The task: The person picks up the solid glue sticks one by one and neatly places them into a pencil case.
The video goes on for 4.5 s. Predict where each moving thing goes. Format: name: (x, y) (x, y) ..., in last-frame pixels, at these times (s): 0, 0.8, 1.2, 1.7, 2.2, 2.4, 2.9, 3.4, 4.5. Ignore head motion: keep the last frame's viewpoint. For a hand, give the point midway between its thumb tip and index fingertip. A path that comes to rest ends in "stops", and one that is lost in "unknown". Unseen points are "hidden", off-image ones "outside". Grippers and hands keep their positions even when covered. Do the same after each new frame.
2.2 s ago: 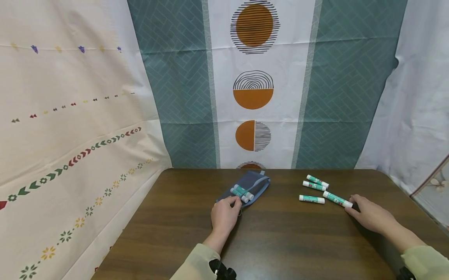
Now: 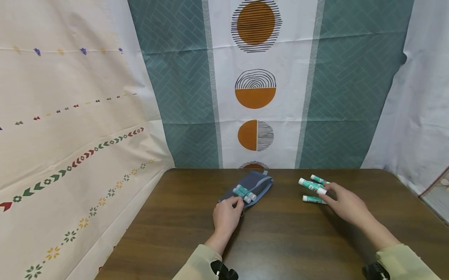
white and green glue stick: (312, 187) (293, 186) (286, 187) (276, 190) (267, 190) (263, 190) (257, 189) (254, 188) (249, 187)
right hand: (321, 194) (301, 192) (293, 193) (283, 196) (273, 196) (270, 195) (263, 193) (259, 193) (257, 192)

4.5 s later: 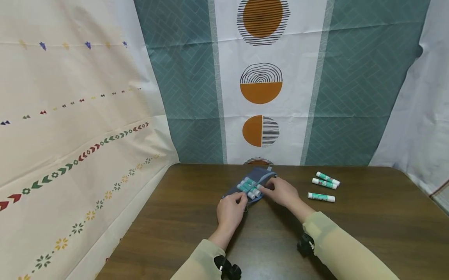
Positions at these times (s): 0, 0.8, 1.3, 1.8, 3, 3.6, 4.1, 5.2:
right hand: (261, 189) (260, 192) (262, 191) (267, 190) (305, 191) (323, 195) (330, 200) (331, 200)

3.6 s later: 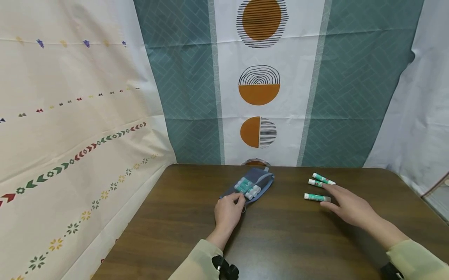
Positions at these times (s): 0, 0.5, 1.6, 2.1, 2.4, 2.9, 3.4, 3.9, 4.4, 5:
white and green glue stick: (317, 198) (317, 198) (317, 198) (317, 198) (317, 200) (317, 200) (316, 198) (306, 195) (292, 193) (277, 191)
right hand: (319, 195) (326, 200) (327, 200) (328, 202) (326, 202) (326, 204) (324, 202) (313, 202) (298, 199) (283, 196)

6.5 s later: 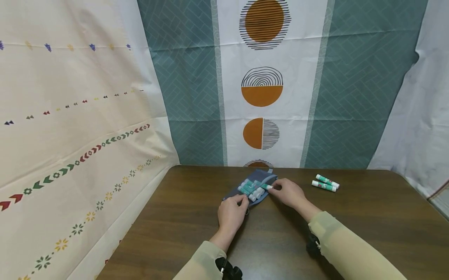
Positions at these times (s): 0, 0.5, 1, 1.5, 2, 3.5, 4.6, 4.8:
right hand: (268, 191) (265, 190) (264, 189) (265, 189) (267, 190) (310, 183) (329, 187) (330, 188)

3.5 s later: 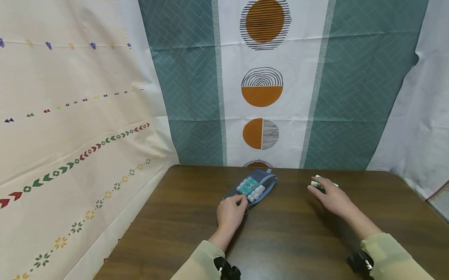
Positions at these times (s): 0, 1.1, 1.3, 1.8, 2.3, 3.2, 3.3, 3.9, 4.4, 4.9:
white and green glue stick: (319, 185) (319, 185) (319, 185) (323, 187) (323, 187) (323, 187) (323, 187) (321, 185) (312, 183) (302, 184)
right hand: (309, 183) (328, 187) (329, 189) (330, 191) (332, 192) (332, 193) (332, 192) (330, 191) (320, 189) (309, 191)

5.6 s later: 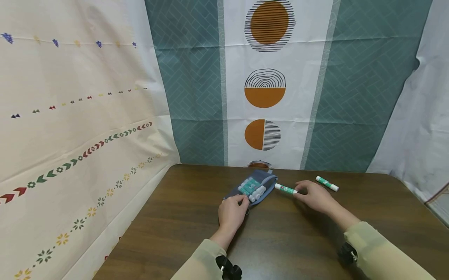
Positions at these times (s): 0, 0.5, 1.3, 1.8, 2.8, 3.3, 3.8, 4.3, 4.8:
white and green glue stick: (286, 189) (277, 188) (269, 185) (265, 184) (260, 181) stops
right hand: (293, 196) (283, 194) (274, 189) (270, 188) (265, 187) (265, 187) (272, 191) (284, 190) (300, 186)

